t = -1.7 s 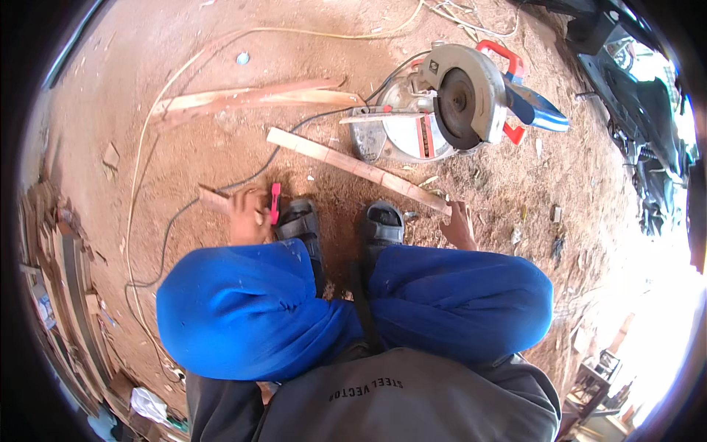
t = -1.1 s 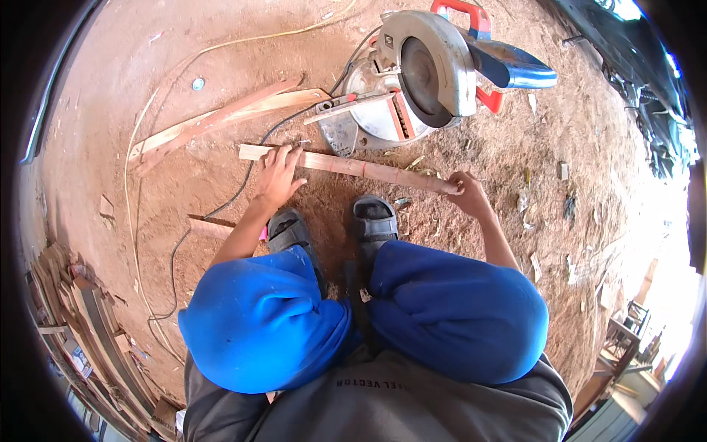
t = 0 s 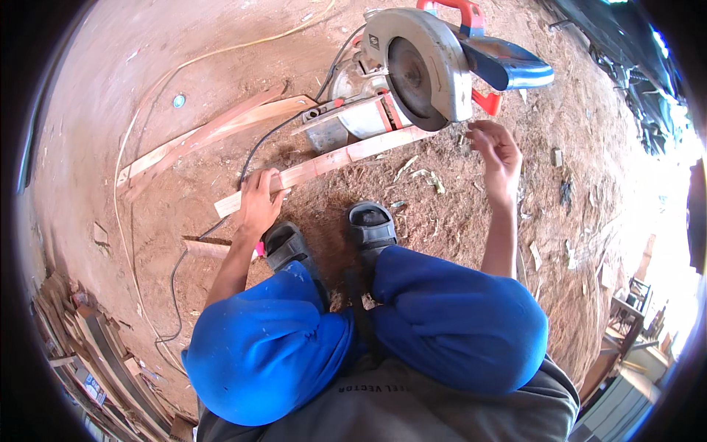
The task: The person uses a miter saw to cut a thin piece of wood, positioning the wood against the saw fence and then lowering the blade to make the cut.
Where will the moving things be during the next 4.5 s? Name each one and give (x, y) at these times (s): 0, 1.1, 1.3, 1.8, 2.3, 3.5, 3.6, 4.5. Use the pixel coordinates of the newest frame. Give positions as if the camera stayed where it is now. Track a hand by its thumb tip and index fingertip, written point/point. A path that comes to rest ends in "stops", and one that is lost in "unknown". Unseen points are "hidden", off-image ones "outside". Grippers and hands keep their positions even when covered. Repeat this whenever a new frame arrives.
miter saw with blue handle: (414, 77) (425, 79) (429, 80) (432, 85) (434, 89) (426, 88) (426, 86) (423, 78)
left hand: (286, 191)/(276, 172) (301, 184)/(291, 165) (306, 181)/(296, 162) (315, 171)/(300, 152) (397, 88)/(415, 94) (398, 96)/(417, 100) (395, 90)/(412, 93) (392, 111)/(400, 107)
right hand: (476, 135)/(479, 121) (447, 123)/(459, 122) (451, 124)/(462, 134) (434, 135)/(452, 120) (437, 138)/(454, 126) (439, 140)/(454, 126) (433, 147)/(445, 133) (423, 189)/(426, 184)

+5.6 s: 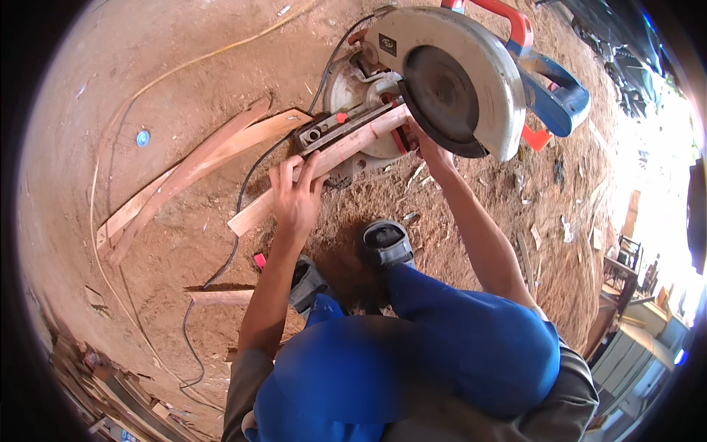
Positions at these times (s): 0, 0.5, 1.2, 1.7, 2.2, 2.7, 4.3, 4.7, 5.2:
long marked wooden strip: (337, 154) (334, 147) (308, 153) (299, 170) (302, 172) (302, 172) (312, 164) (331, 155) (366, 156)
left hand: (328, 180)/(318, 158) (321, 169)/(287, 147) (274, 188)/(249, 177) (270, 193)/(247, 183) (269, 197)/(249, 187) (271, 196)/(251, 185) (268, 200)/(247, 189) (287, 201)/(272, 170) (340, 209)/(344, 157)
right hand: (412, 116)/(411, 127) (410, 114)/(407, 121) (388, 157)/(395, 129) (406, 166)/(412, 139) (401, 145)/(411, 114) (406, 145)/(414, 114) (397, 154)/(415, 114) (393, 153)/(409, 115) (388, 152)/(397, 120)

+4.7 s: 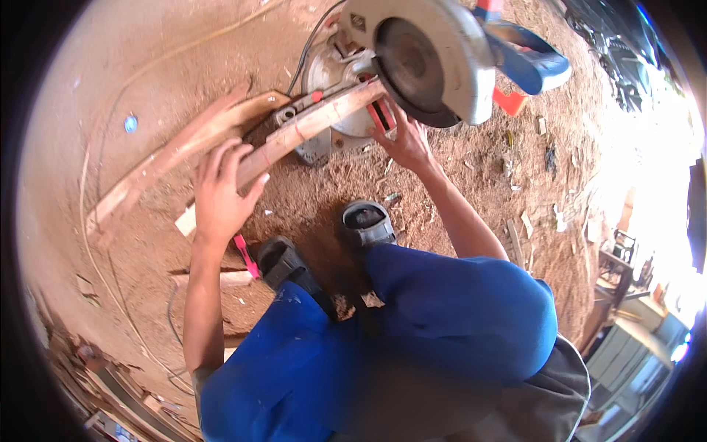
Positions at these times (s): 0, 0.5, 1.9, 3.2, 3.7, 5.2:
long marked wooden strip: (300, 129) (331, 126) (282, 141) (277, 141) (275, 141) (289, 130)
miter saw with blue handle: (411, 69) (411, 69) (411, 69) (435, 56) (425, 58) (414, 61)
left hand: (263, 179)/(248, 148) (304, 178)/(309, 128) (355, 153)/(340, 116) (345, 154)/(335, 118) (346, 149)/(332, 114) (348, 140)/(337, 111)
right hand: (373, 135)/(389, 97) (368, 134)/(378, 103) (482, 124)/(491, 108) (535, 58)/(515, 47) (516, 55)/(499, 49) (509, 39)/(494, 34)

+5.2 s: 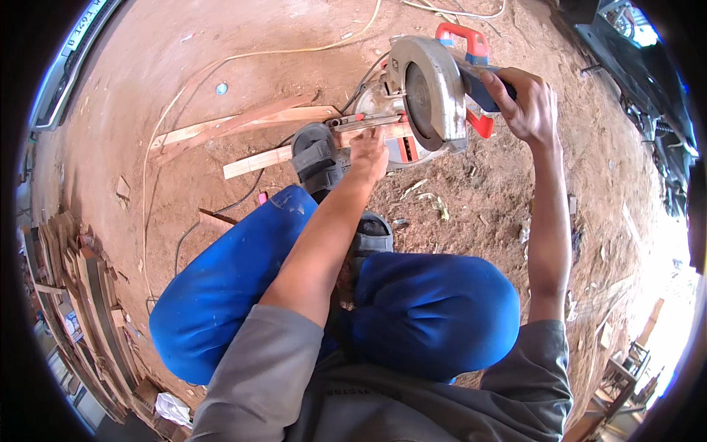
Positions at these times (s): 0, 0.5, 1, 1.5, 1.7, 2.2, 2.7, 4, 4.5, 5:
miter saw with blue handle: (429, 99) (427, 101) (434, 95) (437, 94) (437, 95) (439, 94) (438, 95) (442, 95) stops
left hand: (380, 164)/(378, 139) (377, 166)/(381, 135) (372, 167)/(379, 133) (369, 165)/(375, 133) (369, 166)/(375, 135) (367, 167)/(376, 135) stops
right hand: (484, 75)/(492, 81) (478, 140)/(485, 78) (483, 139)/(483, 76) (476, 138)/(485, 89) (476, 138)/(484, 89) (478, 134)/(484, 87) (503, 101)/(502, 81) (494, 96)/(497, 75) (500, 93)/(514, 62) (492, 96)/(562, 94)

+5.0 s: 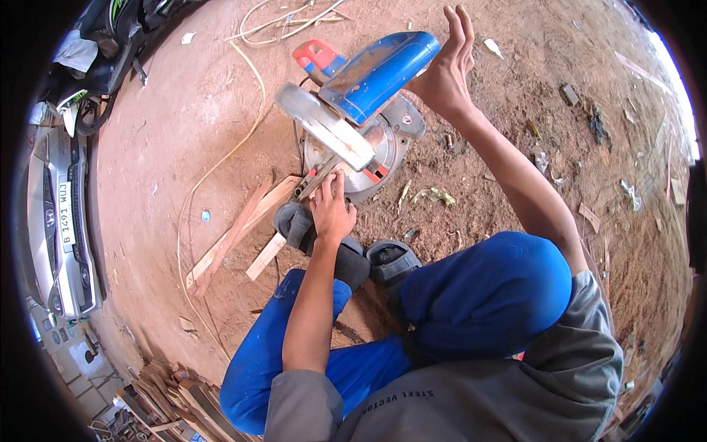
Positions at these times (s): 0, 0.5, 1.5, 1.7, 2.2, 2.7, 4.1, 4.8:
long marked wooden strip: (309, 201) (309, 202) (306, 217) (304, 220) (303, 217) (303, 216) (302, 213) (316, 199)
left hand: (351, 207)/(342, 171) (350, 207)/(340, 171) (345, 216)/(332, 192) (345, 217)/(331, 196) (344, 213)/(331, 191) (343, 211)/(329, 190) (342, 209)/(330, 189) (351, 195)/(340, 183)
right hand: (394, 70)/(449, 9) (386, 88)/(435, 37) (377, 93)/(401, 85) (377, 93)/(402, 80) (389, 139)/(400, 90) (374, 87)/(404, 64) (380, 92)/(399, 81) (377, 87)/(410, 66)

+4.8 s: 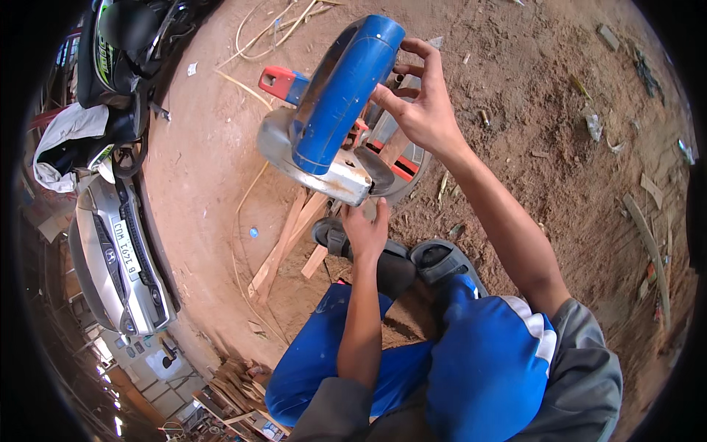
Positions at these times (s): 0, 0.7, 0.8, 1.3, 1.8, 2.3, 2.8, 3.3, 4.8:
miter saw with blue handle: (337, 127) (343, 127) (344, 124) (353, 122) (359, 122) (360, 120) (380, 98) (382, 98) (372, 142)
left hand: (384, 200)/(371, 188) (404, 169)/(391, 159) (404, 166)/(392, 157) (409, 151)/(389, 136) (410, 152)/(352, 153) (413, 154)/(358, 158) (368, 139)/(387, 111) (383, 143)/(391, 114) (369, 102)/(344, 76)
right hand: (366, 88)/(406, 46) (368, 87)/(405, 39) (371, 84)/(406, 38) (382, 82)/(416, 39) (396, 77)/(422, 33) (403, 69)/(412, 32) (419, 60)/(420, 30) (424, 59)/(428, 28) (379, 71)/(423, 45)

